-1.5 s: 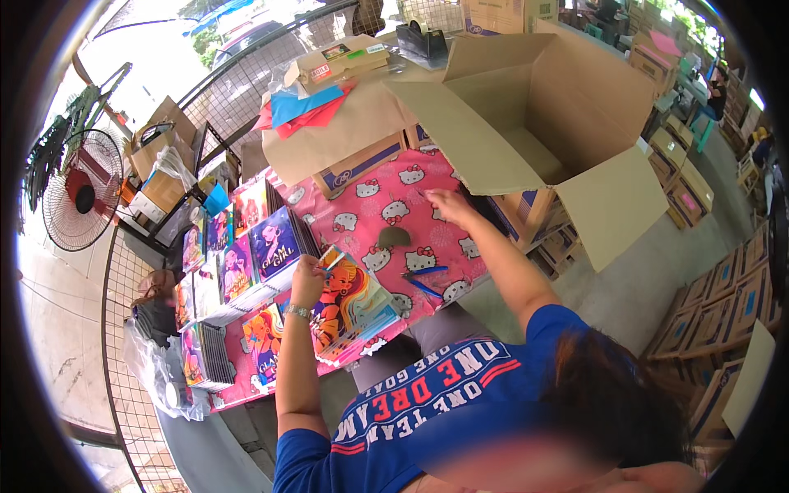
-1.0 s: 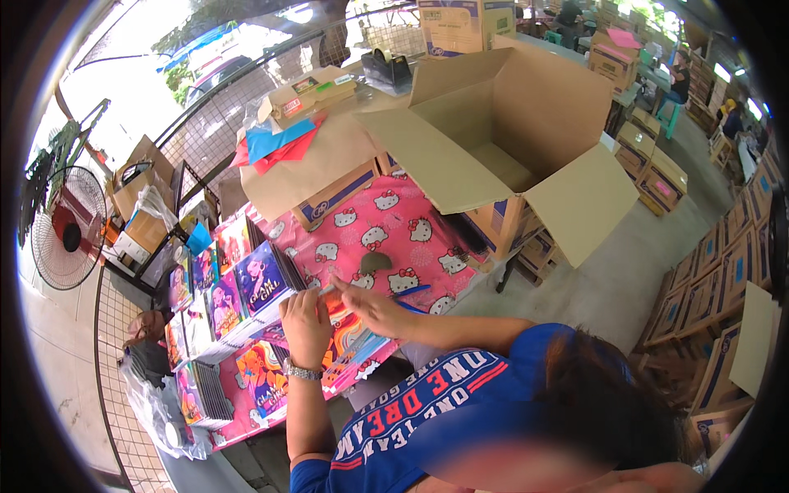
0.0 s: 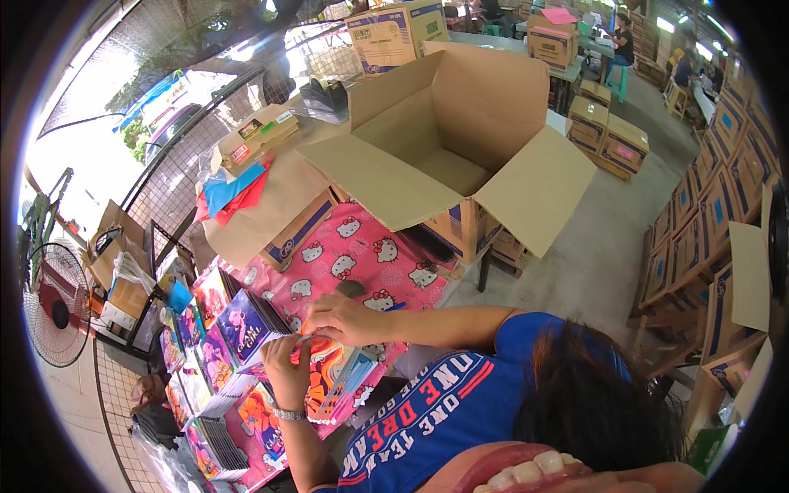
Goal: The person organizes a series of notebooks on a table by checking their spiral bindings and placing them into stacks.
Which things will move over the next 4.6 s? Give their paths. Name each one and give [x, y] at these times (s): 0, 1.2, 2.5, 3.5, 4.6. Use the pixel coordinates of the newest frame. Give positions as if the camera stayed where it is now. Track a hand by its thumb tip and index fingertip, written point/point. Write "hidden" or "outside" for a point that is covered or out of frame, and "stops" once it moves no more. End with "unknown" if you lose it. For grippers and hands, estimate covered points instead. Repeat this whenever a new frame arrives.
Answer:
dark green rubber pad: [350, 288] [350, 288] [379, 295] [326, 307] [308, 312]
black spiral wire coil: hidden [333, 336] [336, 337] [346, 340] [346, 326]
left hand: [307, 344]/[299, 338] [303, 348]/[302, 333] [314, 350]/[304, 342] [329, 346]/[311, 342] [312, 349]/[290, 337]
right hand: [319, 338]/[309, 332] [310, 333]/[302, 322] [383, 305]/[380, 285] [323, 320]/[314, 329] [303, 325]/[297, 334]

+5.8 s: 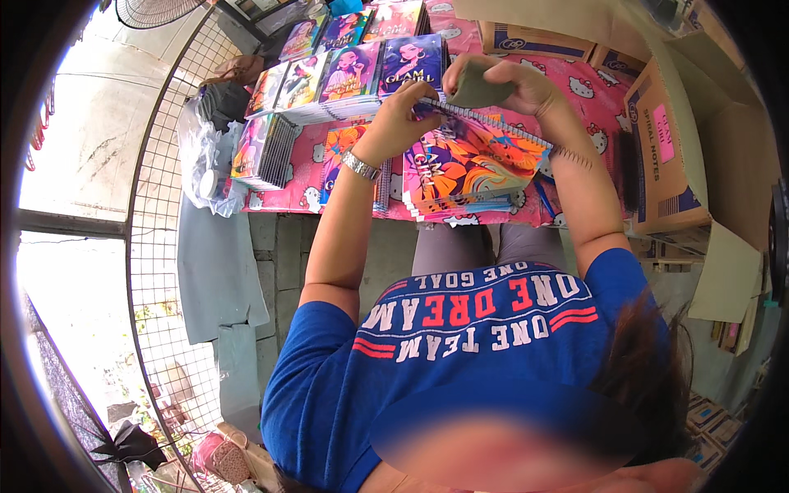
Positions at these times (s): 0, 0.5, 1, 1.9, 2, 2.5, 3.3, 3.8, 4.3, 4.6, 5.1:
orange Glam Girl notebook: [487, 136] [493, 132] [482, 127] [479, 119] [482, 119] [486, 100] [455, 84] [298, 138] [357, 161] stops
orange Glam Girl notebook: [466, 173] [466, 173] [466, 173] [466, 173] [466, 173] [466, 173] [466, 173] [466, 173] [466, 173] [466, 173] [478, 160]
dark green rubber pad: [478, 86] [520, 114] [547, 136] stops
blue-handled pliers: [544, 187] [544, 187] [550, 177] [447, 144] [450, 145] [456, 139] [445, 139] [543, 149] [542, 187] stops
black spiral wire coil: [514, 132] [494, 105] [472, 89] [473, 92] [474, 92] [459, 73] [445, 60] [402, 133] [385, 164] stops
left hand: [443, 120]/[436, 99] [433, 112]/[429, 103] [428, 107]/[422, 100] [425, 121]/[425, 114] [425, 121]/[425, 114] [407, 107]/[399, 96] [403, 115]/[397, 101] [347, 84]/[341, 88] [353, 163]/[340, 142] [340, 160]/[329, 144] [460, 119]/[459, 111]
right hand: [475, 83]/[450, 90] [521, 122]/[531, 109] [543, 185]/[554, 164] [449, 160]/[453, 124] [450, 159]/[454, 128] [454, 162]/[453, 125] [441, 153]/[434, 127] [531, 154]/[534, 138] [601, 155]/[609, 150] [612, 150]/[618, 146] [563, 116]/[558, 109]

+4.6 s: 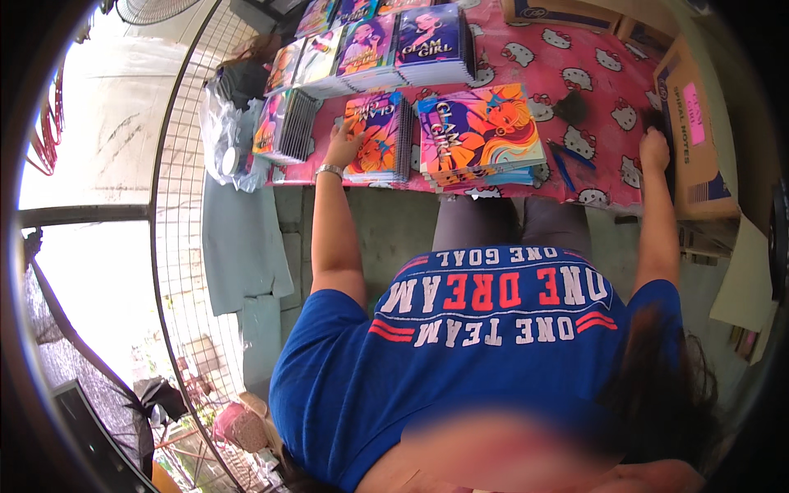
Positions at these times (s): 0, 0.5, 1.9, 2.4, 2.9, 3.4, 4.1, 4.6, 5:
orange Glam Girl notebook: [480, 129] [488, 129] [469, 115] [476, 117] [488, 114] [489, 112] [508, 122] [508, 117] [515, 112]
dark green rubber pad: [571, 107] [571, 107] hidden [548, 108] [542, 109] [531, 94] [531, 80] [508, 68] hidden
black spiral wire coil: hidden [614, 126] [561, 138] [558, 141] [553, 145] [552, 139] [562, 136] [549, 119] [547, 98]
left hand: [365, 131]/[354, 114] [485, 89]/[484, 82] [507, 130]/[510, 114] [505, 134]/[491, 107] [517, 135]/[501, 101] [504, 127]/[487, 89] [494, 110]/[477, 82] [466, 97]/[457, 78] [479, 92]/[467, 77]
right hand: [645, 131]/[652, 128] [592, 90]/[587, 83] [545, 92]/[546, 80] [559, 114]/[524, 94] [556, 117]/[523, 98] [537, 113]/[509, 94] [526, 97]/[495, 82] [510, 69]/[481, 65] [552, 103]/[558, 87]

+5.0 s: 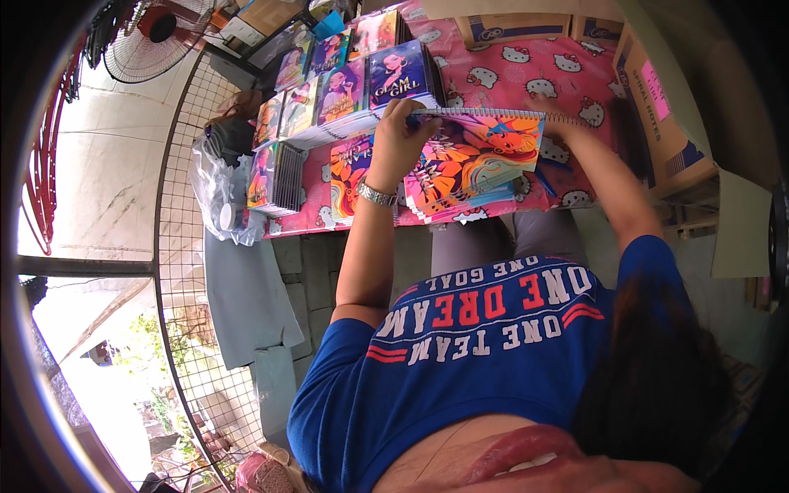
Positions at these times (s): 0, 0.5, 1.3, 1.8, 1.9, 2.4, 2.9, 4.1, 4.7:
orange Glam Girl notebook: [478, 134] [474, 139] [479, 146] [486, 153] [487, 151] [486, 132] [464, 115] stops
dark green rubber pad: hidden hidden [513, 113] [475, 113] [476, 96] hidden hidden hidden hidden
black spiral wire coil: [505, 113] [497, 129] [516, 136] [503, 140] [508, 143] [489, 109] [451, 93] [453, 91] [456, 97]
left hand: [442, 123]/[428, 111] [431, 127]/[420, 117] [440, 134]/[426, 120] [447, 133]/[435, 115] [448, 133]/[436, 114] [434, 120]/[426, 110] [427, 118]/[418, 111] [423, 122]/[404, 105] [425, 123]/[400, 107]
right hand: [516, 117]/[519, 100] [463, 127]/[469, 112] [515, 126]/[504, 109] [458, 94]/[446, 107] [452, 100]/[445, 108] [497, 98]/[509, 89] [456, 90]/[451, 81] [438, 104]/[435, 98] [449, 124]/[440, 111]

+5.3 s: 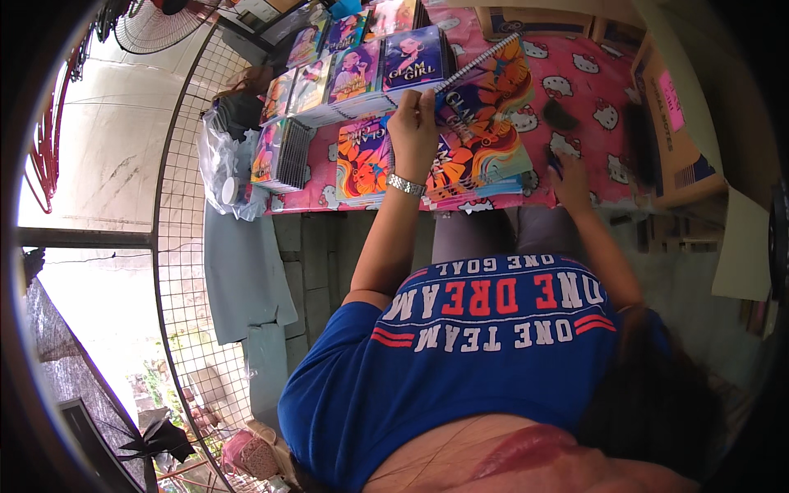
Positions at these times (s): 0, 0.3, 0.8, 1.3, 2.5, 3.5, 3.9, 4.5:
orange Glam Girl notebook: [478, 92] [480, 90] [445, 93] [360, 159] [370, 145] stops
blue-handled pliers: [555, 163] [469, 124] [482, 126] [547, 161] [551, 164] [556, 171] stops
black spiral wire coil: [475, 63] [471, 71] [414, 77] [390, 159] hidden hidden hidden hidden
left hand: [433, 98]/[426, 105] [432, 105]/[426, 100] [385, 120]/[382, 113] [329, 187]/[323, 183] [665, 398]/[675, 418] [593, 116]/[625, 108] [654, 217]/[721, 210] [601, 192]/[641, 184]
right hand: [549, 167]/[556, 145] [474, 143]/[476, 105] [476, 132]/[473, 112] [546, 172]/[553, 148] [549, 169]/[555, 159] [608, 116]/[612, 110] [605, 128]/[610, 116] [605, 108]/[606, 102]

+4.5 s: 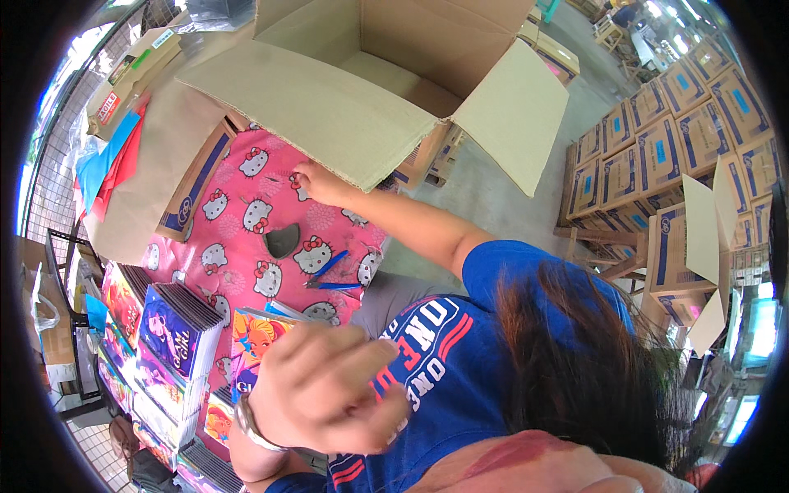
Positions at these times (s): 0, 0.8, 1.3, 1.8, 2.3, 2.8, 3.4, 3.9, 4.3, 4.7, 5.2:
orange Glam Girl notebook: [261, 351] [269, 362] [262, 357] [255, 346] [245, 352] [240, 358] [248, 352] [255, 352] [257, 351] [256, 346] [245, 340]
dark green rubber pad: [282, 240] [282, 240] [282, 240] [282, 240] [282, 240] [282, 240] [274, 230] [273, 290] [264, 302] [256, 289] [286, 273]
black spiral wire coil: hidden [288, 212] [278, 240] [283, 284] [278, 289] [303, 290] [328, 302] [331, 308] [329, 306] [309, 314] [298, 278]
left hand: [377, 395]/[392, 395] [242, 336]/[230, 323] [224, 335]/[215, 327] [247, 343]/[238, 334] [253, 332]/[242, 330] [273, 319]/[265, 304] [272, 339]/[247, 337] [288, 333]/[258, 336] [287, 333]/[256, 330] [291, 333]/[251, 327] [262, 327]/[240, 325]
right hand: [301, 179]/[296, 171] [302, 219]/[296, 211] [280, 243]/[264, 237] [278, 303]/[258, 307] [267, 303]/[250, 308] [276, 303]/[247, 290] [294, 240]/[279, 226] [284, 289]/[241, 306] [295, 301]/[256, 307] [278, 297]/[240, 303] [245, 287]/[240, 286]

